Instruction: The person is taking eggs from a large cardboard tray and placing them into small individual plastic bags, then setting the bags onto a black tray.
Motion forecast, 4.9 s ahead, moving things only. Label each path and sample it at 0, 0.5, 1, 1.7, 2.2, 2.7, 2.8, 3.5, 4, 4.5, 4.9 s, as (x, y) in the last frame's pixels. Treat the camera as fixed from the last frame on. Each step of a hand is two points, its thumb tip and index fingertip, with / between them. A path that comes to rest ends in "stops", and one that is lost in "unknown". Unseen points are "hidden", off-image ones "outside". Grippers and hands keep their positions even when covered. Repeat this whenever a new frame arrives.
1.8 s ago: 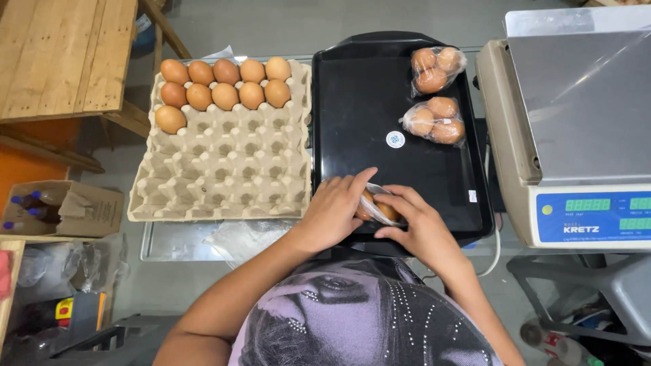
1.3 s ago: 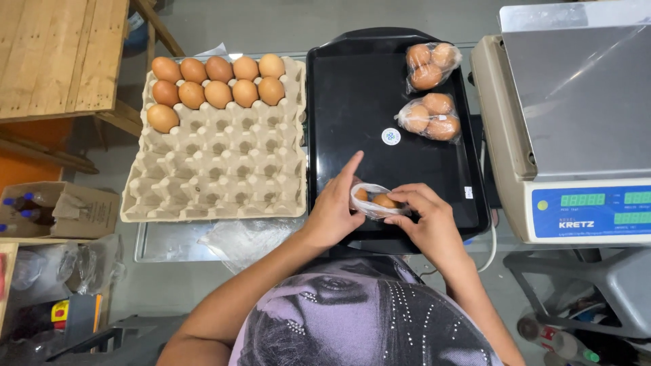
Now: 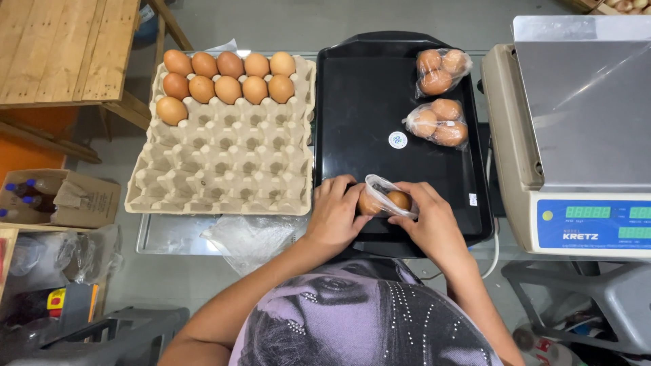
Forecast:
clear plastic bag of eggs: (384, 199) (388, 193) (382, 182) (376, 180) (379, 184) (380, 185) (381, 185) (376, 184) (378, 190) (358, 155) (376, 188)
brown egg: (281, 88) (281, 88) (281, 88) (284, 89) (375, 154) (382, 171) (382, 170) hidden hidden hidden hidden
left hand: (368, 217)/(362, 187) (374, 207)/(373, 188) (370, 196)/(366, 177) (263, 93)/(278, 80) (377, 176)/(381, 136) (376, 181)/(370, 160) (377, 182)/(367, 162) (385, 178)/(364, 167) (354, 179)/(343, 169) (377, 187)/(399, 162) (399, 198)/(388, 198)
right hand: (393, 221)/(394, 188) (406, 206)/(404, 202) (372, 207)/(386, 174) (378, 200)/(395, 161) (373, 199)/(399, 152) (395, 190)/(398, 166) (403, 185)/(397, 178) (392, 193)/(418, 190) (397, 178)/(419, 198) (395, 188)/(391, 194) (385, 168)/(388, 164)

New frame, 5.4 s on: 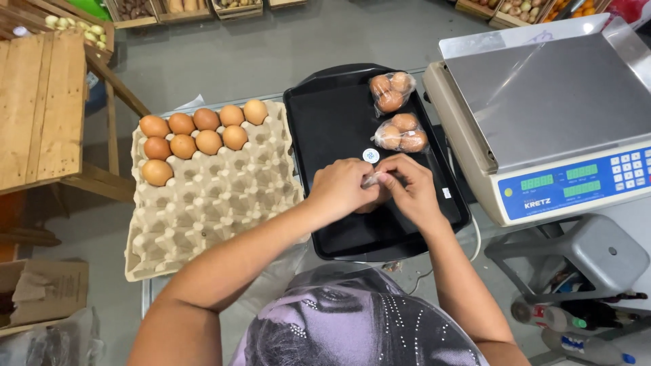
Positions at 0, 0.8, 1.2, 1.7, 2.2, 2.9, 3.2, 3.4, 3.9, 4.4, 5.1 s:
clear plastic bag of eggs: (371, 193) (380, 198) (384, 198) (366, 219) (370, 205) (370, 208) (368, 208) (373, 209) (369, 211) (372, 210) (377, 211)
left hand: (379, 189)/(367, 185) (374, 187)/(369, 185) (382, 185)/(375, 187) (374, 196)/(379, 199) (372, 196)/(378, 195) (374, 202)/(382, 201) (375, 200)/(380, 199) (379, 202)/(382, 202) (367, 198)/(360, 203) (385, 189)/(386, 183) (384, 189)/(374, 193)
right hand: (378, 173)/(377, 175) (382, 177)/(381, 177) (383, 184)/(382, 189) (377, 206)/(379, 199) (379, 200)/(384, 188) (384, 199)/(387, 195) (383, 205)/(386, 199) (385, 200)/(388, 201) (397, 203)/(404, 204) (390, 184)/(387, 186) (379, 200)/(389, 173)

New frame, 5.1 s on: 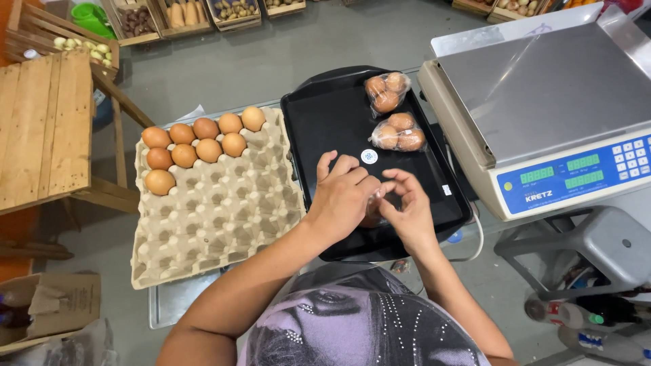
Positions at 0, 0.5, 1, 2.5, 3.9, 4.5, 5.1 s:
clear plastic bag of eggs: (373, 210) (366, 212) (370, 208) (408, 169) (413, 170) stops
clear plastic bag: hidden hidden hidden hidden (322, 215) (350, 235) (374, 245)
left hand: (380, 188)/(371, 192) (377, 188)/(380, 189) (375, 182)/(370, 187) (359, 196)/(365, 165) (266, 236)/(262, 219) (337, 169)/(342, 190) (357, 206)/(350, 232)
right hand: (376, 200)/(385, 172) (379, 187)/(388, 184) (387, 182)/(386, 184) (420, 176)/(423, 160) (320, 189)/(321, 186) (389, 237)/(399, 225) (417, 236)/(412, 248)

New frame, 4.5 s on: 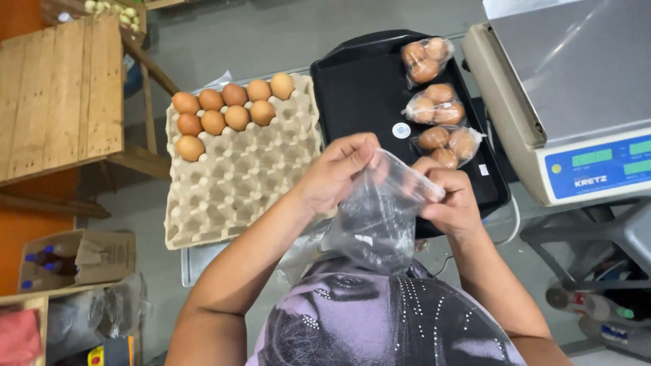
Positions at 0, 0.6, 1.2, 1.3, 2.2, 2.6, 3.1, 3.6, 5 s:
clear plastic bag: (381, 213) (406, 225) (403, 225) (406, 206) (373, 180) (376, 180) (402, 183) (378, 181) (378, 184)
brown egg: (282, 85) (282, 85) (282, 85) (282, 85) (282, 85) (286, 85) (390, 175) (388, 184) (390, 186)
brown egg: (261, 112) (261, 112) (261, 112) (261, 112) (261, 112) (261, 112) (261, 112) (261, 112) (368, 180)
left hand: (374, 144)/(376, 166) (391, 185)/(382, 210) (399, 249)/(371, 241) (384, 231)/(366, 225) (340, 142)/(337, 137) (284, 96)/(285, 82) (396, 191)/(382, 169) (338, 147)/(332, 135) (362, 183)/(371, 168)
right hand: (423, 219)/(433, 207) (454, 219)/(444, 231) (409, 246)/(414, 233) (410, 231)/(429, 222) (391, 196)/(388, 183) (389, 199)/(386, 183) (394, 198)/(410, 148) (380, 202)/(395, 161) (383, 203)/(392, 154)

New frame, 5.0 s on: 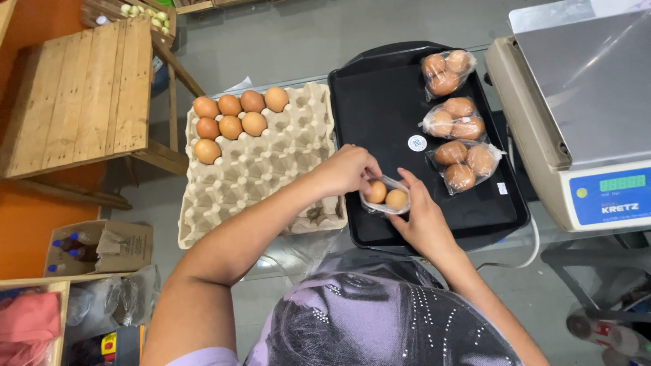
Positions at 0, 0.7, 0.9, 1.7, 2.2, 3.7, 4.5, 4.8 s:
clear plastic bag: (386, 196) (384, 194) (385, 194) (404, 196) (410, 198) (392, 198) (383, 197) (385, 205)
brown egg: (276, 99) (277, 97) (290, 90) (397, 190) (400, 195) (399, 193) (398, 198) hidden
brown egg: (207, 151) (207, 151) (207, 151) (207, 151) (207, 151) (369, 179) (375, 183) hidden
left hand: (370, 194)/(380, 179) (279, 106)/(281, 91) (289, 101)/(287, 83) (401, 207)/(394, 171) (407, 205)/(402, 165) (385, 192)/(376, 169) (359, 168)/(375, 154) (362, 177)/(363, 184)
right hand: (389, 215)/(401, 167) (392, 213)/(401, 167) (393, 213)/(394, 180) (405, 207)/(428, 174) (397, 209)/(426, 176) (393, 207)/(416, 169) (388, 205)/(388, 183) (390, 205)/(385, 190)

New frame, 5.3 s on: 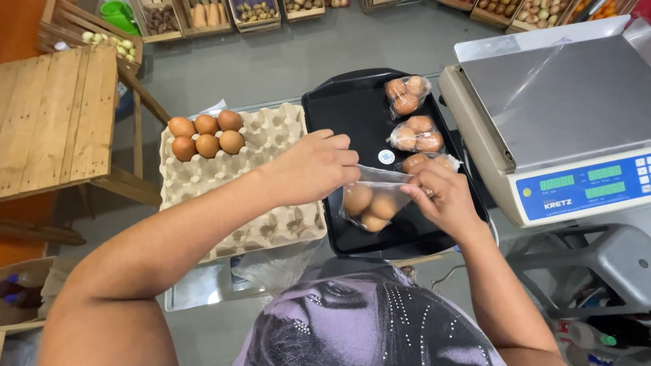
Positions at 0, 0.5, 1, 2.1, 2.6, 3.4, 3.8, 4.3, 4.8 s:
clear plastic bag: (371, 200) (368, 201) (388, 193) (387, 210) (386, 211) (373, 212) (376, 210) (390, 203) (382, 210)
left hand: (352, 179)/(339, 180) (345, 185)/(343, 192) (363, 181)/(383, 168) (384, 191)/(377, 186) (389, 195)/(381, 192) (373, 186)/(376, 188) (372, 191)/(369, 195) (394, 179)/(397, 173) (389, 195)/(390, 188)
right hand: (399, 187)/(411, 191) (390, 189)/(409, 199) (395, 200)/(407, 202) (399, 178)/(393, 177) (398, 182)/(392, 177) (387, 186)/(391, 186) (397, 197)/(399, 199) (396, 177)/(395, 177) (394, 180)/(390, 181)

